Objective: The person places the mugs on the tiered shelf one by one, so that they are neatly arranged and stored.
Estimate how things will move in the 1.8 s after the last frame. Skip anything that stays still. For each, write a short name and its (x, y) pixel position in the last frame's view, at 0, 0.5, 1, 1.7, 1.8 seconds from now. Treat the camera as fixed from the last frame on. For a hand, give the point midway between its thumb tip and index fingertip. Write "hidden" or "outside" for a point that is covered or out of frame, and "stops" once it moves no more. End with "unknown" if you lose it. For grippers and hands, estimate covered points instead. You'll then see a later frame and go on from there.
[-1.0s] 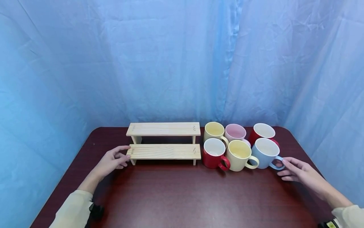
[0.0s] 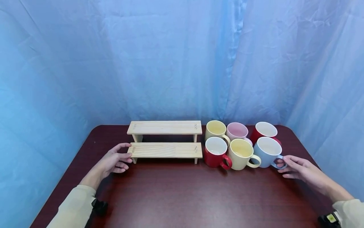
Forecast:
light blue mug: (267, 152) (267, 152) (268, 153) (263, 129) (255, 128)
right hand: (282, 160) (283, 162) (286, 162) (283, 144) (274, 140)

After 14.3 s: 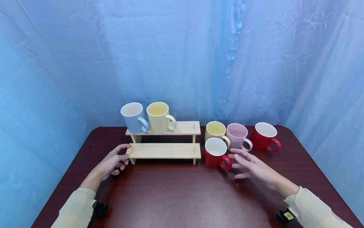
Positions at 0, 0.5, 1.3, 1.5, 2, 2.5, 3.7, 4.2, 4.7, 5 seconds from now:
red mug with white interior: (215, 153) (215, 153) (215, 153) (215, 153) (215, 153) (217, 152) (196, 117) (188, 116) stops
right hand: (234, 153) (230, 161) (226, 163) (226, 163) (226, 164) (229, 162) (208, 127) (200, 123) stops

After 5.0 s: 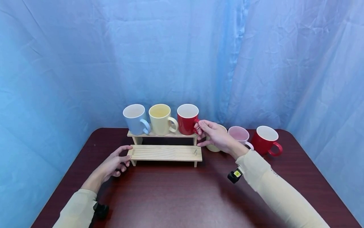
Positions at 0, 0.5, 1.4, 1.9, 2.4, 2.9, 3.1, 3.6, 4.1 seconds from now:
pale yellow mug: (214, 144) (214, 144) (214, 144) (214, 144) (216, 139) (215, 138) (216, 139) (220, 140) (219, 140)
right hand: (199, 126) (205, 124) (236, 142) (230, 147) (222, 144) (222, 145) (223, 146) (229, 151) (233, 154)

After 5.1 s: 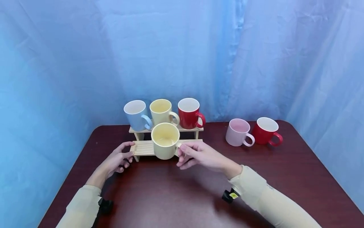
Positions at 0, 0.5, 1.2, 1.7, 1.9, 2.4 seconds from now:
pale yellow mug: (166, 141) (143, 140) (141, 141) stops
right hand: (182, 153) (159, 149) (154, 149) (153, 146) (152, 146) (157, 142)

